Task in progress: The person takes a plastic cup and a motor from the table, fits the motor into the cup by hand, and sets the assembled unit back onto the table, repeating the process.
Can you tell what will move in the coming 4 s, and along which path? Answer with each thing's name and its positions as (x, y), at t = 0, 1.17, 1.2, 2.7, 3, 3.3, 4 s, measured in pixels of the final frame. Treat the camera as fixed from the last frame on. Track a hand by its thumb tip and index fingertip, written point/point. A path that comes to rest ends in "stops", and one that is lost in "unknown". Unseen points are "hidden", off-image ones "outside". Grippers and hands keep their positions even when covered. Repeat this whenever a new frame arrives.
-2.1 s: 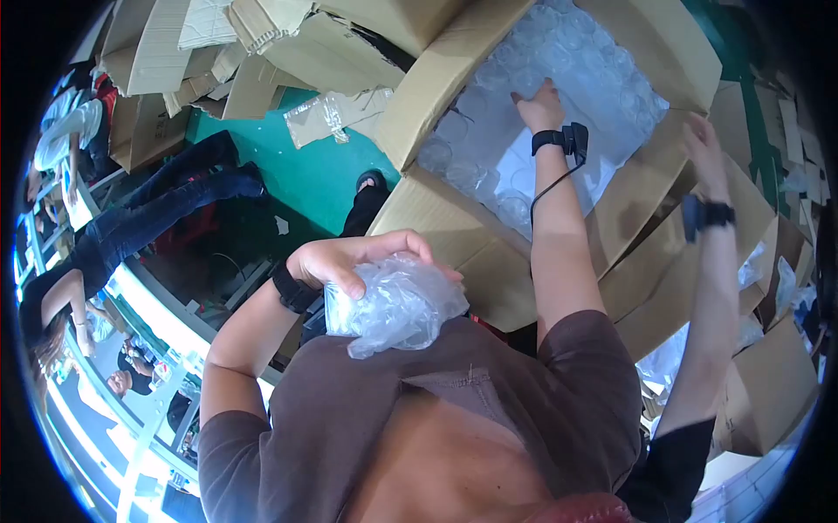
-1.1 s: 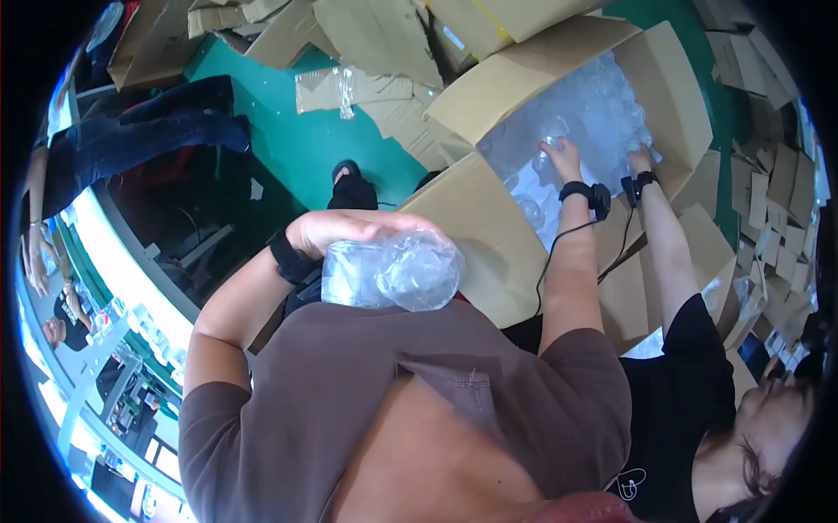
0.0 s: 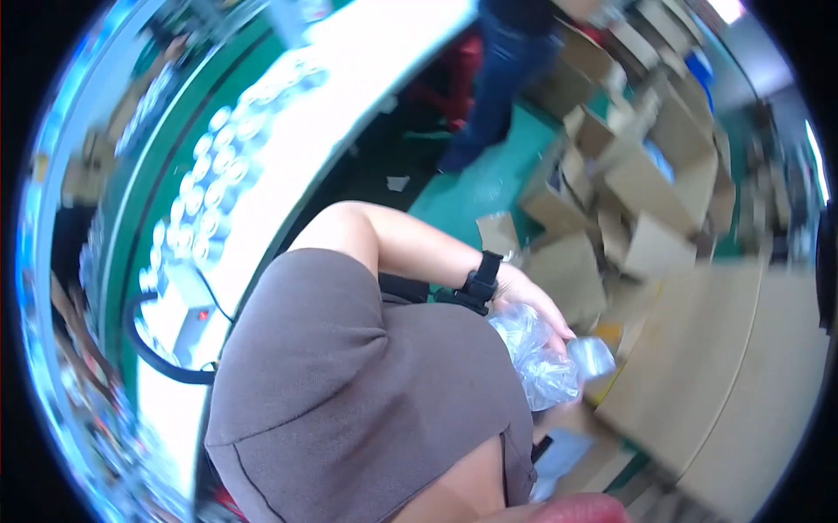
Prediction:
clear plastic cup: (547, 375) (376, 30) (375, 30) (275, 120) (268, 128) (253, 124) (219, 137)
clear plastic cup: (515, 333) (352, 63) (352, 65) (289, 149) (287, 147) (275, 153) (274, 172)
clear plastic cup: (592, 357) (365, 11) (365, 13) hidden hidden hidden hidden
crumpled clear plastic bags: (540, 366) (373, 37) (373, 37) (281, 121) (276, 124) (267, 117) (263, 112)
left hand: (570, 337)/(564, 368) (335, 41)/(364, 38) (335, 41)/(363, 38) (262, 133)/(288, 120) (264, 135)/(300, 117) (253, 145)/(286, 123) (256, 156)/(277, 147)
right hand: (564, 376)/(572, 358) (320, 22)/(305, 23) (300, 28)/(290, 31) (295, 123)/(273, 106) (293, 115)/(279, 113) (274, 107)/(269, 109) (256, 63)/(257, 71)

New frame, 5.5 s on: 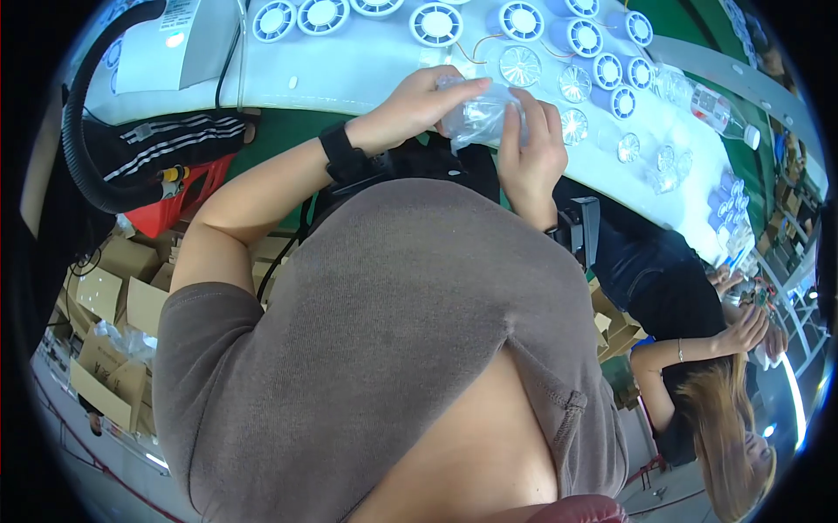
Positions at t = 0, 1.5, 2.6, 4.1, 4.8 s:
clear plastic cup: (479, 112) (464, 84) (470, 76) stops
crumpled clear plastic bags: (482, 131) (490, 117) (455, 163) (569, 177) (566, 174)
left hand: (489, 89)/(474, 104) (449, 44)/(476, 74) (445, 185)/(460, 171) (601, 137)/(612, 161) (595, 144)/(599, 154)
right hand: (502, 111)/(520, 87) (530, 88)/(518, 85) (512, 101)/(526, 76) (612, 176)/(621, 168) (590, 190)/(604, 192)

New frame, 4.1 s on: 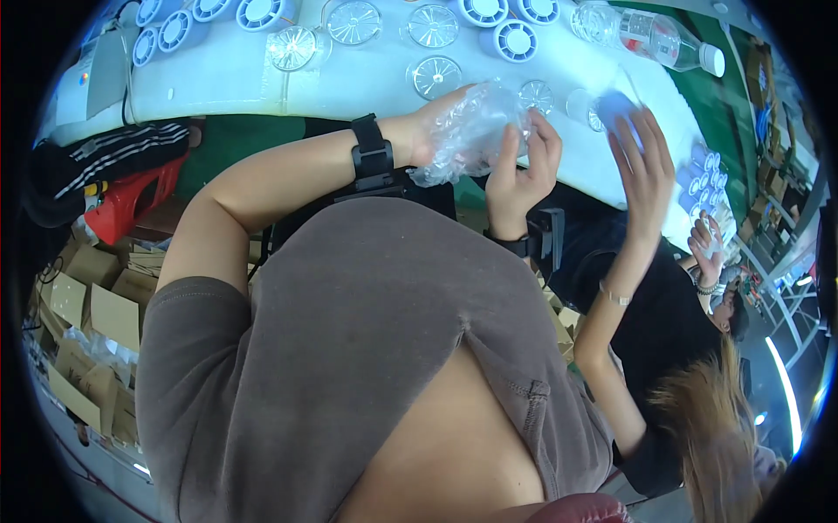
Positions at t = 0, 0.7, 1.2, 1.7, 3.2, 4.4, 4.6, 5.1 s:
clear plastic cup: (495, 115) (489, 116) (495, 120) (489, 98) (391, 109) (365, 90) (359, 92) (355, 90)
crumpled clear plastic bags: (452, 141) (444, 138) (450, 143) (427, 159) (346, 155) (339, 146) (335, 148) (309, 169)
left hand: (489, 86)/(513, 116) (478, 94)/(490, 107) (480, 94)/(496, 115) (461, 113)/(474, 152) (356, 96)/(395, 106) (339, 73)/(377, 96) (343, 77)/(378, 105) (321, 168)/(346, 159)
right hand: (504, 130)/(518, 118) (476, 152)/(495, 152) (507, 134)/(516, 123) (546, 142)/(547, 142) (400, 89)/(422, 60) (426, 104)/(425, 97) (474, 117)/(463, 105) (320, 202)/(303, 187)

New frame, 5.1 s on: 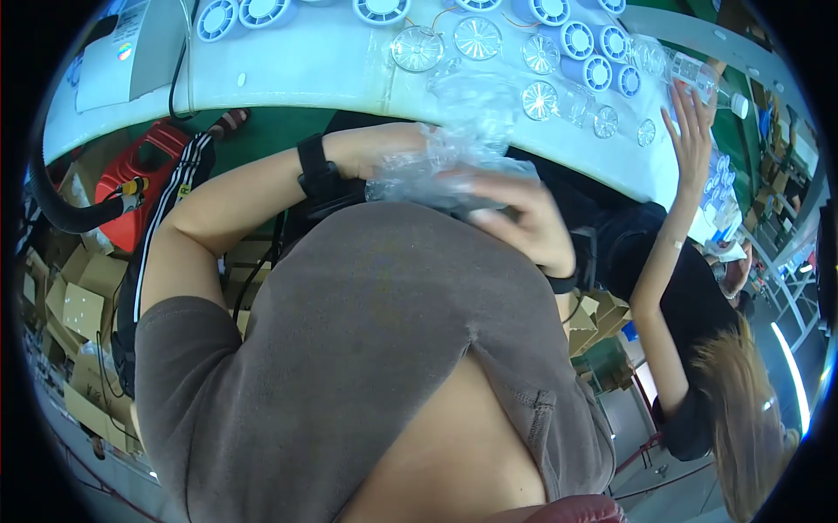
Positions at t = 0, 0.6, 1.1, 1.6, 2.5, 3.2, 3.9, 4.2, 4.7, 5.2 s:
clear plastic cup: (474, 102) (500, 97) (480, 103) stops
clear plastic cup: hidden hidden hidden hidden hidden hidden (343, 346) (389, 278) (426, 130) (347, 82)
clear plastic cup: hidden hidden hidden hidden hidden hidden (317, 367) (358, 327) (363, 170) (341, 148)
crumpled clear plastic bags: (439, 173) (415, 182) (417, 174) (272, 246) (186, 385) hidden hidden hidden hidden hidden
crumpled clear plastic bags: hidden hidden hidden hidden hidden hidden (330, 365) (367, 315) (398, 152) (342, 105)
left hand: (440, 172)/(458, 165) (396, 202)/(407, 191) (407, 180)/(419, 173) (233, 257)/(248, 243) (241, 400)/(226, 397) (306, 369)/(291, 365) (360, 365)/(352, 365) (391, 281)/(399, 302) (380, 88)/(416, 127) (311, 80)/(358, 78)
right hand: (472, 208)/(453, 192) (453, 109)/(499, 91) (484, 155)/(533, 126) (272, 230)/(262, 226) (181, 388)/(184, 387) (294, 341)/(295, 341) (319, 369)/(329, 363) (371, 332)/(392, 317) (452, 111)/(433, 83) (356, 103)/(360, 41)

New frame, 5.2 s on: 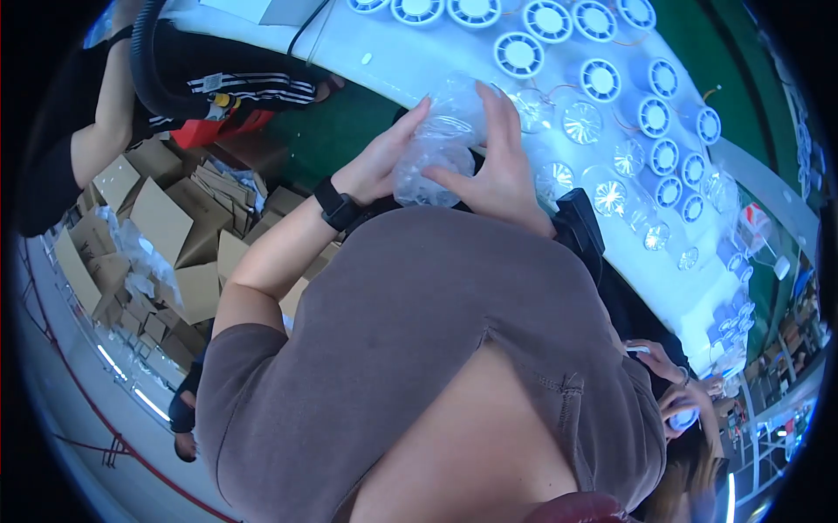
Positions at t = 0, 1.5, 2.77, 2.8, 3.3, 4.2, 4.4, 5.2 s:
clear plastic cup: (454, 111) (453, 90) (461, 50) stops
clear plastic cup: (429, 170) (405, 122) (413, 116) (411, 114) (399, 77) (408, 101) (413, 96) (417, 81)
crumpled clear plastic bags: (445, 133) (452, 104) (480, 150) (470, 162) (387, 129) (389, 132) (395, 123) (416, 105)
left hand: (427, 98)/(466, 113) (429, 78)/(447, 103) (427, 65)/(451, 98) (424, 64)/(449, 95) (395, 51)/(438, 73) (413, 59)/(448, 83) (407, 64)/(434, 89) (397, 49)/(436, 84)
right hand: (459, 138)/(482, 85) (481, 80)/(470, 73) (597, 145)/(600, 105) (606, 161)/(608, 108) (393, 116)/(428, 68) (423, 114)/(434, 78) (422, 104)/(420, 82) (460, 87)/(453, 96)

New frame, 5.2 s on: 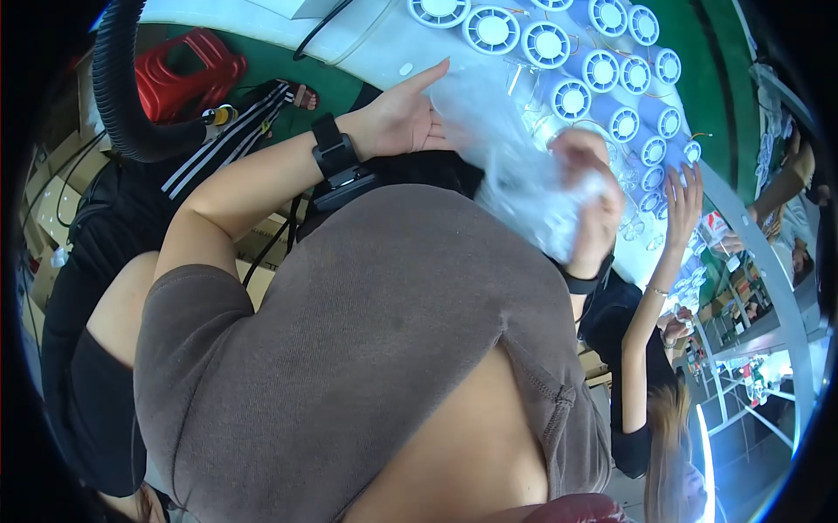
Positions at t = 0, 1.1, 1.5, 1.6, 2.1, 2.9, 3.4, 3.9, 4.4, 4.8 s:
clear plastic cup: (465, 102) (458, 83) hidden hidden hidden hidden hidden hidden hidden hidden
crumpled clear plastic bags: (530, 183) (607, 226) (327, 272) (317, 294) (306, 375) (248, 387) (159, 437) (168, 453) hidden hidden
left hand: (450, 64)/(474, 101) (430, 113)/(472, 119) (295, 275)/(305, 247) (290, 302)/(294, 280) (318, 383)/(300, 370) (428, 260)/(429, 259) (374, 264)/(381, 254) (350, 279)/(356, 269) (387, 287)/(394, 276) (448, 393)/(441, 384)
right hand: (585, 192)/(563, 183) (630, 204)/(615, 201) (306, 280)/(286, 278) (306, 302)/(288, 302) (298, 377)/(299, 378) (240, 403)/(242, 402) (160, 437)/(155, 439) (168, 448)/(165, 453) (175, 356)/(172, 354) (380, 453)/(390, 445)

